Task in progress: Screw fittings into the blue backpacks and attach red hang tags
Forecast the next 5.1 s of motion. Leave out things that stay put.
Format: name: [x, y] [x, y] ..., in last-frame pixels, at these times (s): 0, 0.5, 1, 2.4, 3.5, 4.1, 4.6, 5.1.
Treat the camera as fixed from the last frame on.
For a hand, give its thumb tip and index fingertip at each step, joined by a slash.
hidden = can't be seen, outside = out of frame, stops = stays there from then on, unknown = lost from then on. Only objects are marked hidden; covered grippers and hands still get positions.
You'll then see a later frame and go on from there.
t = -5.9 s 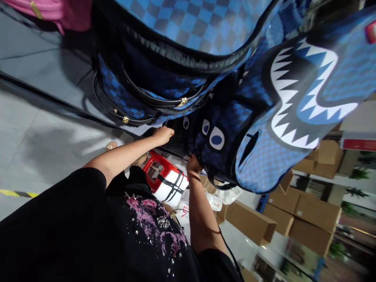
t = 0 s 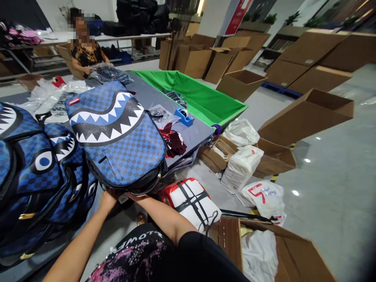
red hang tag with white label: [123, 200] hidden hidden [128, 208] [128, 208] hidden hidden hidden

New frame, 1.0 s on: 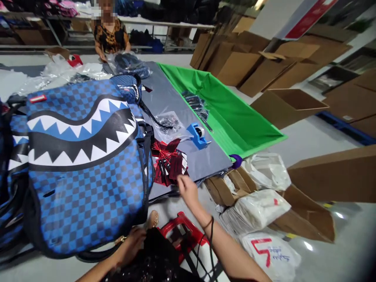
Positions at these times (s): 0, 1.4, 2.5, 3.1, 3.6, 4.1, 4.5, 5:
red hang tag with white label: hidden hidden hidden [78, 233] [74, 241] [69, 243] [70, 241] [76, 239]
right hand: [173, 176]/[172, 174] [137, 249]/[142, 241] [88, 220]/[98, 212] [92, 220]/[99, 216] [80, 222]/[86, 216] [86, 223]/[83, 216] [80, 224]/[85, 223] [85, 225]/[85, 227]

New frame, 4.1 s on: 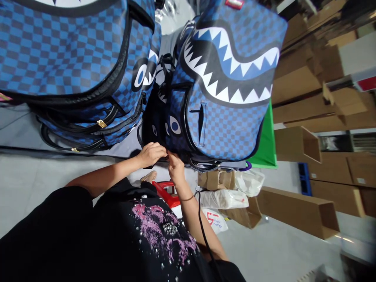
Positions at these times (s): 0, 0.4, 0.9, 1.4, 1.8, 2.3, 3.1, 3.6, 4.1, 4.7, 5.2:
red hang tag with white label: [149, 165] [150, 165] [151, 165] [157, 164] [159, 164] [160, 162] hidden hidden [179, 172] hidden hidden
left hand: [164, 154]/[166, 157] [167, 156]/[168, 156] [163, 156]/[164, 158] [163, 155]/[162, 156] [164, 155]/[164, 156] [167, 158]/[165, 157] [168, 160]/[165, 159] [170, 163]/[165, 162] [173, 172]/[170, 163] [226, 137]/[222, 138] [227, 129]/[224, 131]
right hand: [171, 159]/[164, 152] [172, 158]/[168, 158] [170, 160]/[164, 160] [169, 158]/[166, 159] [169, 157]/[166, 156] [172, 156]/[170, 154] [174, 161]/[171, 160] [173, 163]/[172, 162] [216, 171]/[209, 168] [228, 136]/[222, 134] [234, 137]/[228, 137]

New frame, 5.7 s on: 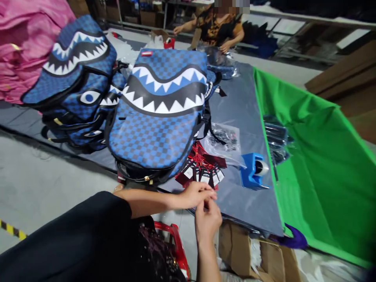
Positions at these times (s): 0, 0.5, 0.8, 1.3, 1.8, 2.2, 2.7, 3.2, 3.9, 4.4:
red hang tag with white label: hidden [108, 186] [111, 166] [119, 166] [119, 167] [102, 166] [109, 160] [111, 162] [111, 165] [111, 167]
left hand: [213, 188]/[215, 193] [105, 166]/[112, 164] [101, 151]/[106, 153] [110, 154]/[112, 157] [111, 153]/[112, 156] [92, 156]/[104, 150] [96, 150]/[97, 151] [99, 153]/[102, 155] [105, 156]/[105, 157] [103, 155]/[104, 159]
right hand: [203, 198]/[200, 198] [113, 179]/[119, 173] [109, 160]/[118, 156] [111, 157]/[117, 160] [115, 161]/[122, 159] [106, 152]/[112, 153] [97, 147]/[98, 149] [98, 152]/[97, 155] [101, 156]/[102, 160] [104, 156]/[105, 158]

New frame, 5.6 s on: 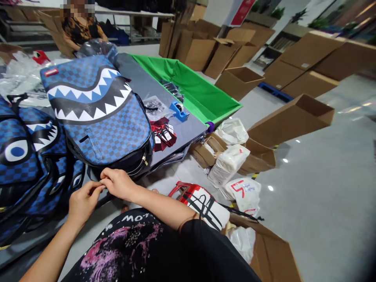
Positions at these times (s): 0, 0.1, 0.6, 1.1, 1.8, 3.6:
bunch of red hang tags: [163, 135] [163, 135] [163, 135] [163, 135] [163, 135] outside
red hang tag with white label: [103, 193] [104, 192] hidden hidden [135, 179] hidden
left hand: [103, 186]/[103, 186] [104, 186]/[101, 187] [109, 189]/[108, 189] [110, 186]/[108, 186] [109, 189]/[100, 189] [40, 174]/[19, 168]
right hand: [102, 180]/[102, 181] [103, 180]/[104, 180] [109, 181]/[110, 180] [111, 180]/[113, 179] unknown

